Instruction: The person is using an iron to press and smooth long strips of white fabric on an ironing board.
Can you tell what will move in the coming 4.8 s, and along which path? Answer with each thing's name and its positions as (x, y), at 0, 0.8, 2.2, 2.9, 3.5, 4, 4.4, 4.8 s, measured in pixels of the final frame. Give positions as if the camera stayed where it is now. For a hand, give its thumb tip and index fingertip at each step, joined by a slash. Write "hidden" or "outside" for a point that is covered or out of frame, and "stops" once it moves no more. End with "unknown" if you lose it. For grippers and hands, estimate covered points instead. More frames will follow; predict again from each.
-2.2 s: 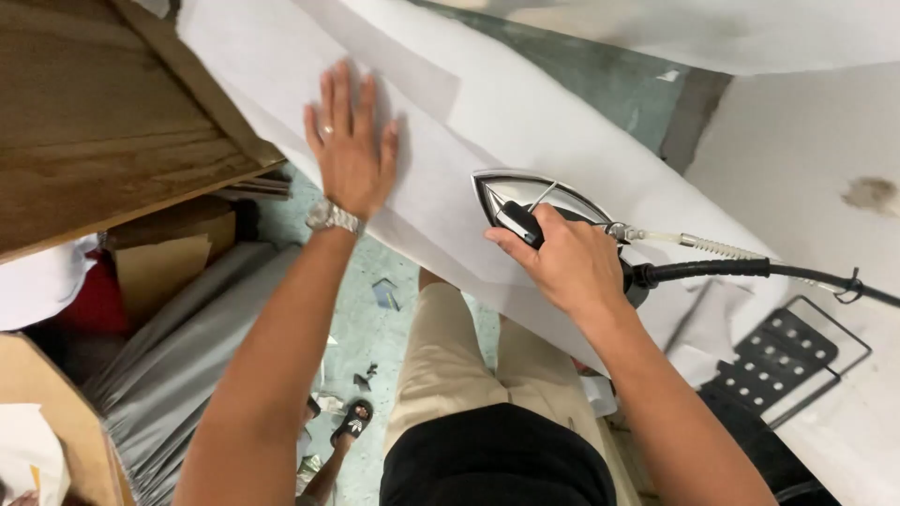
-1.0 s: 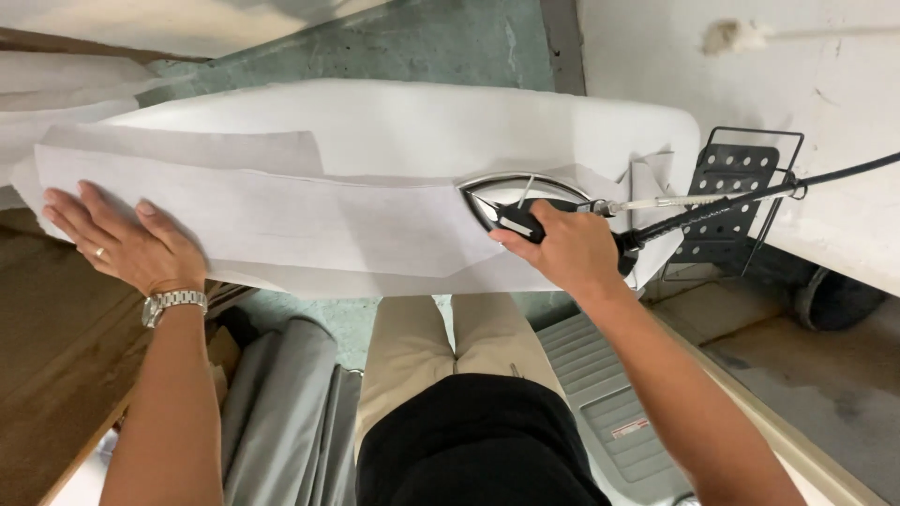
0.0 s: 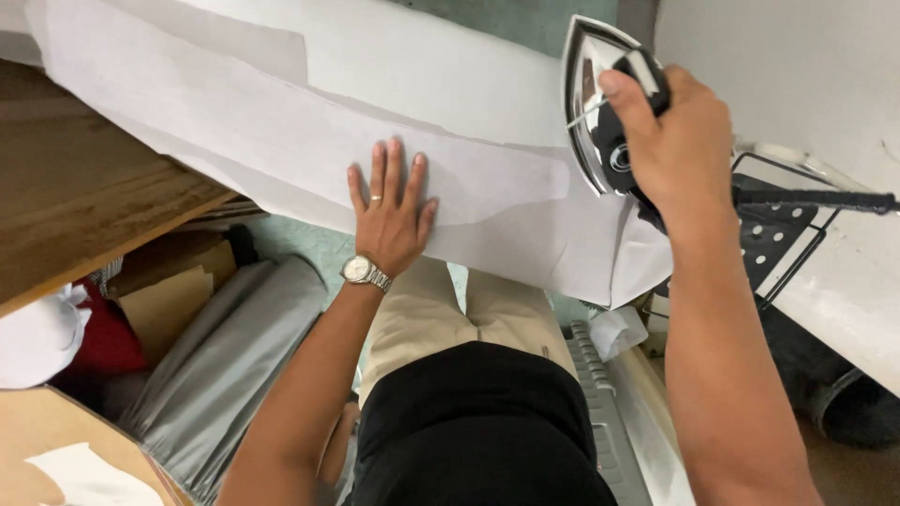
black and chrome steam iron: (613, 119) (570, 155) (580, 155) (572, 155) (536, 162) (515, 177) (404, 136) (401, 164)
left hand: (438, 200)/(423, 153) (400, 176)/(389, 136) (409, 178)/(396, 137) (409, 176)/(397, 134) (277, 117)/(230, 74) (257, 100)/(201, 63) (194, 66)/(142, 31) (198, 75)/(139, 43)
right hand: (595, 78)/(641, 113) (546, 139)/(597, 145) (552, 149)/(588, 145) (539, 140)/(585, 156) (492, 174)/(528, 158) (484, 199)/(514, 177) (360, 155)/(388, 137) (361, 187)/(373, 178)

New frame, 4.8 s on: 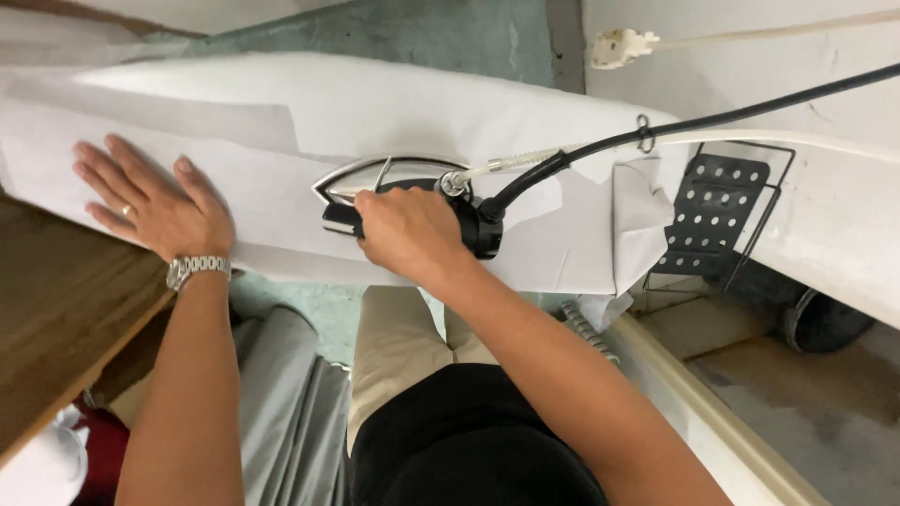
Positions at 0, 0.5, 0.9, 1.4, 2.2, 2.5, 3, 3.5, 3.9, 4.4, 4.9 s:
black and chrome steam iron: (405, 205) (402, 201) (401, 201) (458, 206) (468, 211) (328, 195) (86, 136) (62, 178) (119, 198) (81, 190) (106, 125)
left hand: (176, 160)/(102, 140) (173, 160)/(100, 141) (172, 160)/(97, 140) (178, 161)/(97, 141) (186, 163)/(113, 138) (90, 155)/(18, 128) (37, 203)/(72, 181) (100, 240)/(127, 197) (103, 245)/(128, 202) (41, 263)/(108, 212) (56, 171)/(70, 160)
right hand: (371, 237)/(380, 225) (350, 239)/(370, 222) (339, 241)/(367, 219) (431, 243)/(431, 229) (435, 249)/(474, 232) (291, 229)/(331, 203) (47, 144)/(84, 114) (33, 193)/(65, 161) (96, 212)/(127, 185) (63, 219)/(64, 190) (70, 119)/(93, 105)

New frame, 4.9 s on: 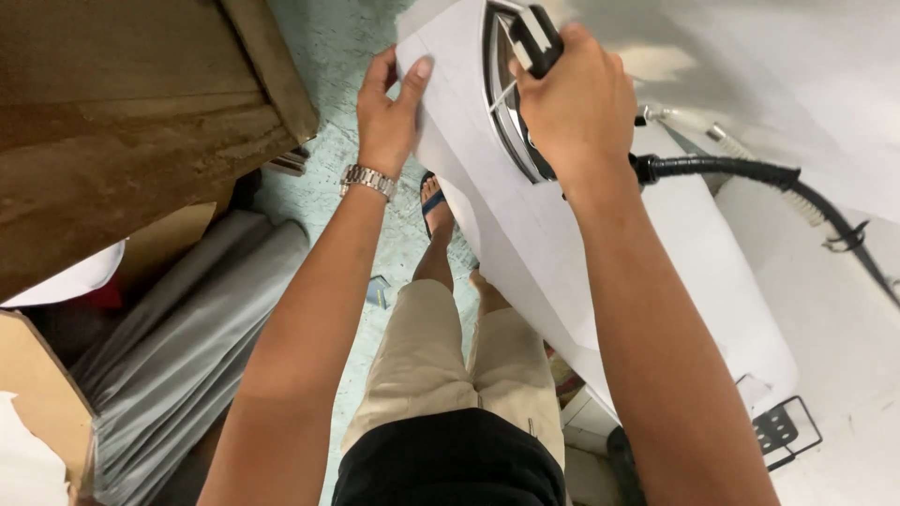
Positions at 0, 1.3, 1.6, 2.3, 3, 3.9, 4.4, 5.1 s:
black and chrome steam iron: (537, 91) (610, 347) (646, 361) (692, 369) (676, 342) (671, 353) (676, 362) (675, 360)
left hand: (426, 62)/(408, 45) (514, 94)/(498, 20) (480, 174)/(442, 122) (491, 436)/(486, 411) (489, 390)/(472, 368) (514, 369)/(499, 357) (521, 363)/(511, 347) (513, 366)/(504, 352)
right hand: (518, 63)/(550, 74) (583, 382)/(600, 367) (633, 369)/(649, 360) (674, 351)/(691, 353) (662, 324)/(675, 318) (656, 338)/(674, 325) (663, 347)/(677, 333) (666, 328)/(672, 331)

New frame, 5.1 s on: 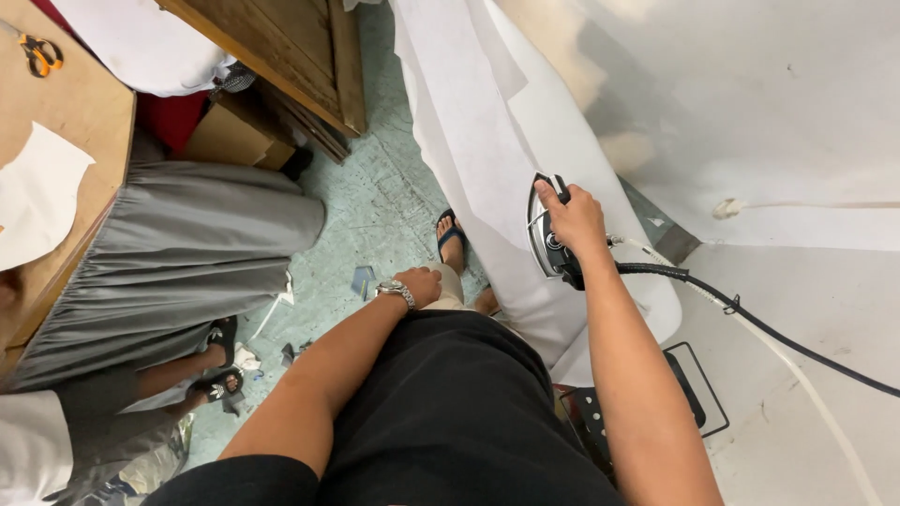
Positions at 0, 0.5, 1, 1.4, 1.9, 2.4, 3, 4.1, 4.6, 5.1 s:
black and chrome steam iron: (557, 232) (557, 227) (558, 225) (623, 216) (552, 185) (534, 184) (499, 104) (531, 180) (564, 224) (582, 250)
left hand: (443, 284)/(441, 281) (443, 288)/(441, 284) (448, 284)/(446, 280) (428, 299)/(424, 294) (451, 238)/(456, 231) (440, 173)/(437, 149) (422, 22)/outside (461, 73)/(459, 36) (491, 142)/(484, 81) (479, 121)/(474, 85)
right hand: (542, 182)/(557, 209) (539, 185)/(556, 210) (540, 178)/(563, 201) (615, 161)/(633, 185) (534, 147)/(558, 167) (503, 153)/(530, 180) (468, 75)/(497, 110) (491, 150)/(515, 181) (524, 195)/(546, 224) (536, 218)/(557, 241)

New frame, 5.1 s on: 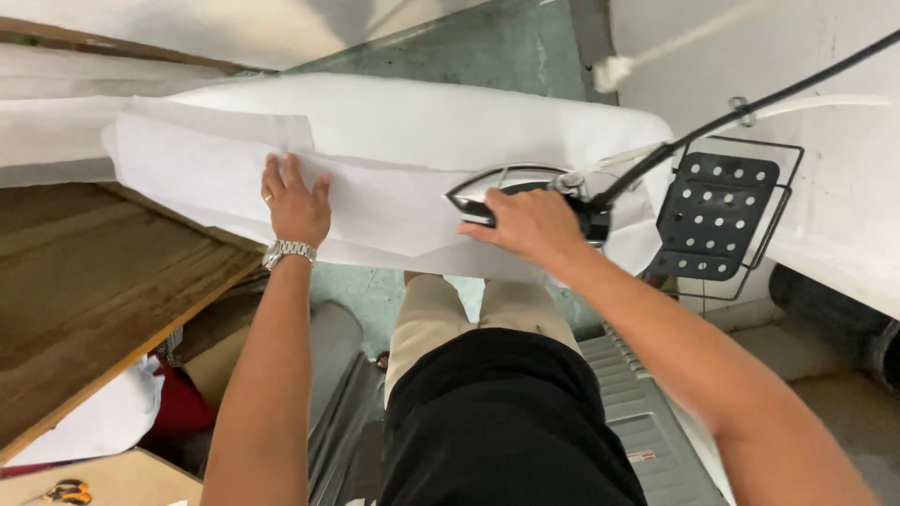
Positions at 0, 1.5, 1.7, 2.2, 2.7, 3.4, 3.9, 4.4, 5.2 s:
black and chrome steam iron: (526, 202) (461, 215) (485, 204) (513, 205) (514, 204) (525, 205) (519, 203) (540, 184) (413, 193)
left hand: (328, 180)/(287, 159) (346, 184)/(304, 160) (358, 185)/(317, 156) (421, 236)/(418, 197) (425, 242)/(427, 202) (370, 199)/(347, 171) (372, 195)/(346, 170) (371, 192)/(349, 167) (221, 156)/(182, 135)
right hand: (462, 232)/(499, 213) (401, 237)/(448, 228) (433, 220)/(477, 208) (465, 233)/(507, 220) (459, 233)/(504, 218) (488, 226)/(507, 211) (476, 233)/(505, 214) (521, 182)/(537, 169) (383, 209)/(407, 195)

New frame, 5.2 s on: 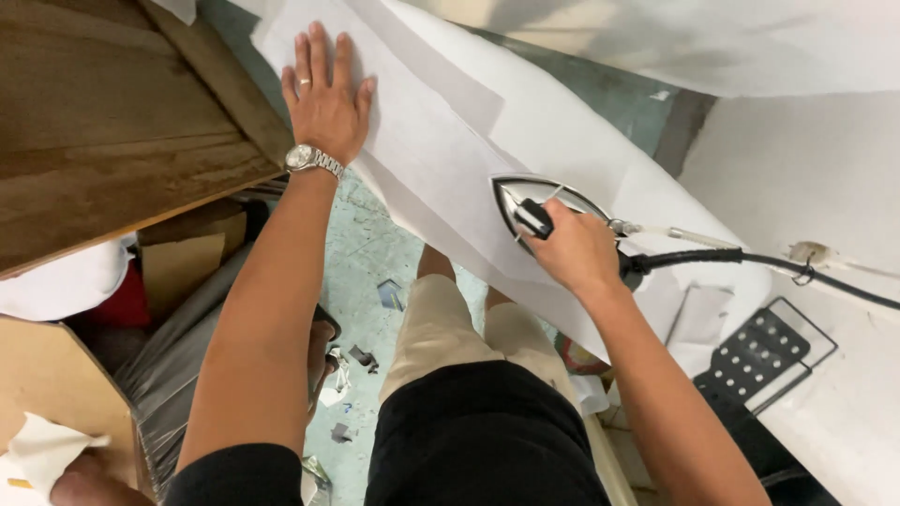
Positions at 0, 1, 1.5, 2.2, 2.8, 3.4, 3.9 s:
black and chrome steam iron: (557, 225) (340, 1) (467, 158) (509, 185) (503, 215) (491, 239) (523, 215)
left hand: (371, 76)/(343, 30) (258, 85)/(282, 93) (352, 52)/(318, 1) (415, 37)/outside (417, 41)/outside (413, 41)/outside (408, 39)/outside
right hand: (521, 224)/(545, 221) outside (441, 170)/(467, 160) (490, 208)/(504, 197) (479, 231)/(491, 220) (466, 260)/(478, 241) (496, 229)/(514, 216)

